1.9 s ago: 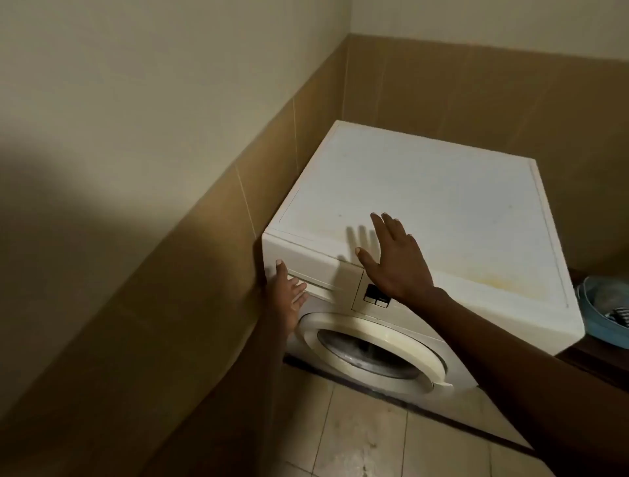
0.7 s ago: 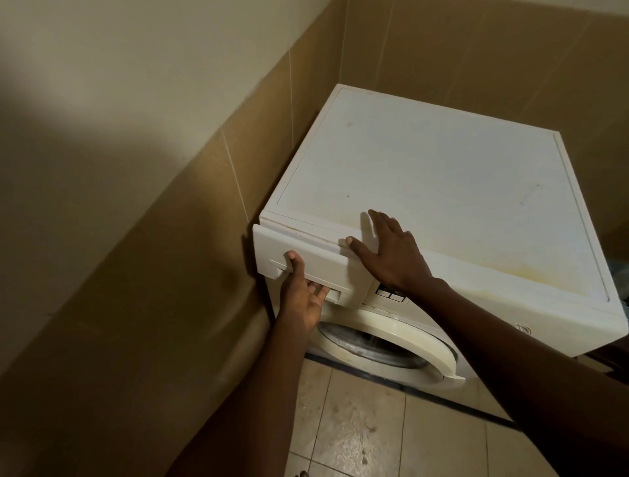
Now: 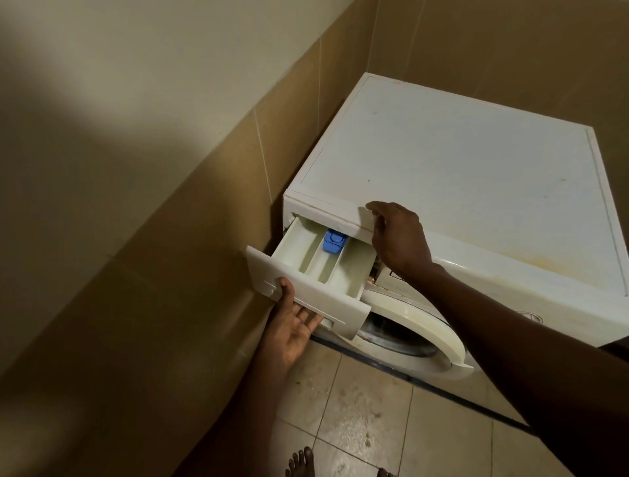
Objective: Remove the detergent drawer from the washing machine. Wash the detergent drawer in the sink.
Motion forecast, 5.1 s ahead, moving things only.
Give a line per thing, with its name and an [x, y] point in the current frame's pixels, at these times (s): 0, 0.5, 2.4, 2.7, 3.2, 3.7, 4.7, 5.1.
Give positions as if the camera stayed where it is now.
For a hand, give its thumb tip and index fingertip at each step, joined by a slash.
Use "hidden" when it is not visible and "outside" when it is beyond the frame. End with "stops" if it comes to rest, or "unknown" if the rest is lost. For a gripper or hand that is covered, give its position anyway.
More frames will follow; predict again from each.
white detergent drawer with blue insert: [316, 272] [310, 278] [299, 292] [282, 321] [336, 349] outside hidden hidden
left hand: [290, 282]/[303, 283] [284, 292]/[297, 291] [246, 330]/[263, 328] [235, 347]/[248, 338] [259, 360]/[292, 346] outside unknown
right hand: [382, 219]/[369, 205] [342, 260]/[331, 241] [324, 271]/[323, 266] [304, 301]/[304, 291] [411, 306]/[417, 285] outside unknown

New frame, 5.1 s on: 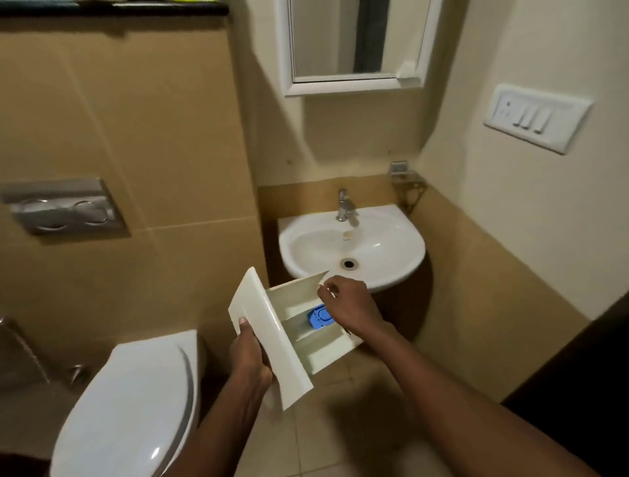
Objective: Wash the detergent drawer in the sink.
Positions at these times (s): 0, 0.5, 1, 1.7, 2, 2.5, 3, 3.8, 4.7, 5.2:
white detergent drawer with blue insert: [295, 329] [332, 266] [337, 246] [343, 248] [348, 249] [352, 247] [358, 248] [360, 248] [355, 245] [356, 244]
left hand: [246, 314]/[263, 322] [296, 260]/[308, 267] [304, 239]/[311, 247] [313, 244]/[322, 250] [316, 248]/[327, 251] [318, 244]/[332, 248] [328, 244]/[339, 249] [329, 240]/[340, 250] [323, 239]/[335, 244] [326, 239]/[338, 244]
right hand: [319, 286]/[323, 292] [369, 248]/[358, 248] [374, 201]/[369, 203] [343, 189]/[350, 192] [347, 193]/[350, 190] [352, 192]/[351, 191] [362, 233]/[362, 238] [354, 235]/[358, 237] [345, 238]/[346, 243] [341, 233]/[341, 240]

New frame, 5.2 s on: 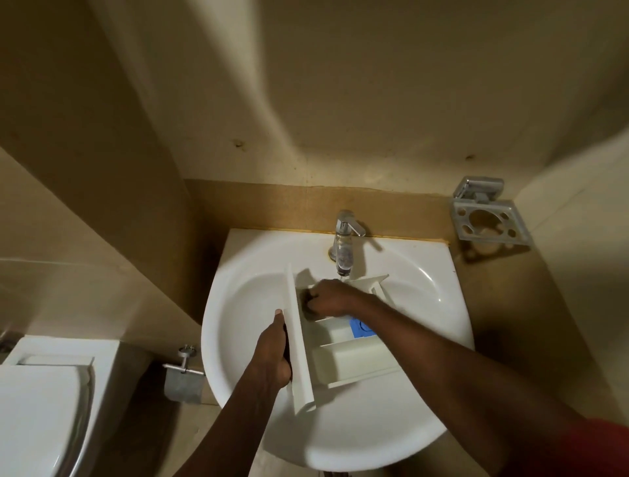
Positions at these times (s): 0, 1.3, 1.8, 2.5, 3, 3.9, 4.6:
white detergent drawer with blue insert: [336, 332] [315, 347] [342, 358] [322, 327] [322, 317] [321, 317] [324, 311]
left hand: [282, 311]/[305, 320] [249, 302]/[268, 324] [295, 316]/[294, 331] [294, 308]/[301, 301] [292, 292]/[285, 286] [289, 290]/[283, 284] [296, 282]/[296, 281]
right hand: [315, 304]/[316, 308] [272, 321]/[290, 319] [284, 364]/[297, 363] [324, 338]/[313, 336] [342, 307]/[336, 303] [343, 315]/[330, 283] [348, 312]/[336, 313]

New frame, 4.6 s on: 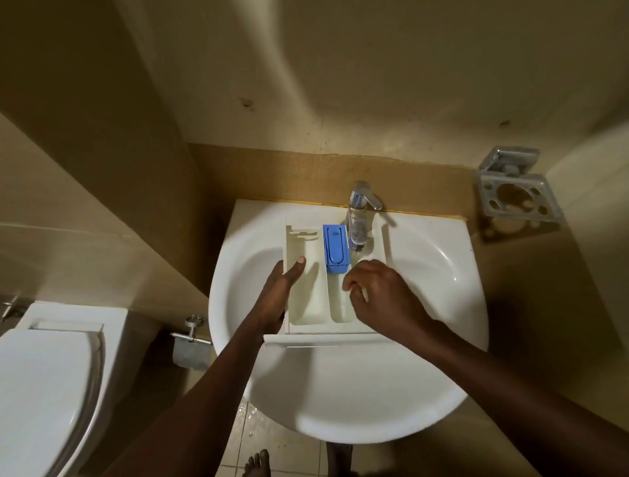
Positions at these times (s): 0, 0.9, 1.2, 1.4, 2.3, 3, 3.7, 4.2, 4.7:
white detergent drawer with blue insert: [334, 287] [330, 292] [332, 300] [325, 295] [335, 284] [350, 285] [362, 321] [347, 311] [346, 306]
left hand: [307, 256]/[305, 255] [299, 259]/[289, 258] [300, 270]/[288, 272] [296, 283]/[281, 283] [292, 282]/[298, 271] [291, 267]/[310, 270] [319, 294]/[323, 306] [312, 282]/[307, 291] [311, 257]/[311, 272]
right hand: [360, 288]/[348, 289] [373, 287]/[354, 289] [353, 283]/[341, 256] [372, 289]/[389, 268] [395, 268]/[396, 257] [408, 271]/[423, 255] [389, 262]/[396, 271] [377, 243]/[368, 250] [358, 251]/[342, 261]

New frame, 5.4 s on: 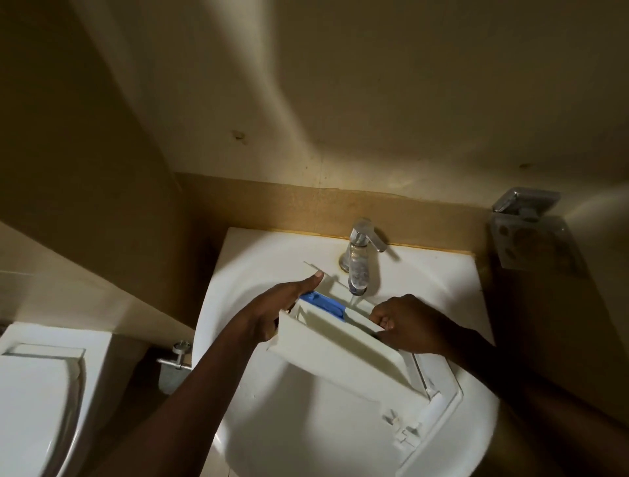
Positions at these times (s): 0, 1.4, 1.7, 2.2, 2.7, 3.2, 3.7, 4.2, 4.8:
white detergent drawer with blue insert: [359, 349] [342, 323] [342, 316] [341, 324] [344, 328] [341, 349] [343, 366] [339, 339] [337, 327]
left hand: [326, 275]/[322, 302] [287, 312]/[275, 302] [283, 308]/[267, 306] [283, 313]/[277, 307] [280, 311]/[290, 307] [281, 305]/[292, 309] [279, 303]/[282, 311] [267, 293]/[275, 298] [263, 320]/[263, 317]
right hand: [371, 336]/[382, 337] [353, 313]/[358, 298] [394, 291]/[397, 279] [327, 332]/[335, 286] [327, 351]/[312, 322] [361, 358]/[339, 368] [363, 343]/[334, 340] [389, 305]/[389, 310] [390, 285]/[406, 280]

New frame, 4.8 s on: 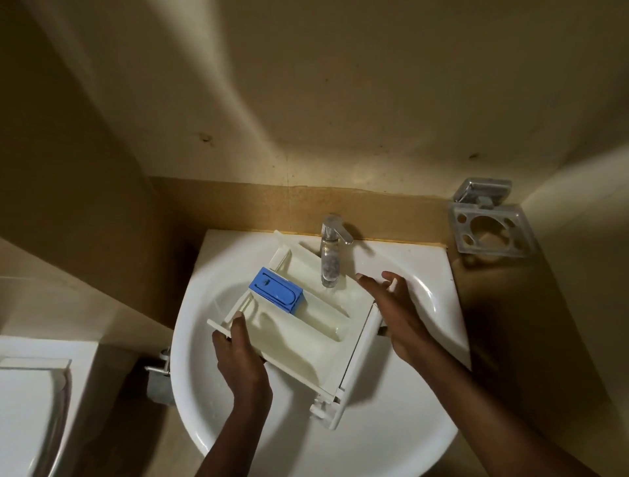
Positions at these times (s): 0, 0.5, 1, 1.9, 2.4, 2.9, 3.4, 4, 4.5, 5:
white detergent drawer with blue insert: [310, 319] [292, 329] [313, 332] [353, 365] [346, 382] [340, 370] [277, 345] [252, 351] [257, 353] [262, 357]
left hand: [237, 315]/[238, 313] [228, 329]/[227, 323] [259, 333]/[273, 333] [291, 350]/[316, 358] unknown
right hand: [359, 276]/[377, 271] [353, 288]/[352, 287] [372, 272]/[381, 253] [384, 277]/[400, 260] [343, 265]/[374, 242] [361, 267]/[376, 258] [340, 278]/[329, 283] [315, 299]/[308, 285] [292, 315]/[291, 293] [327, 298]/[312, 293]

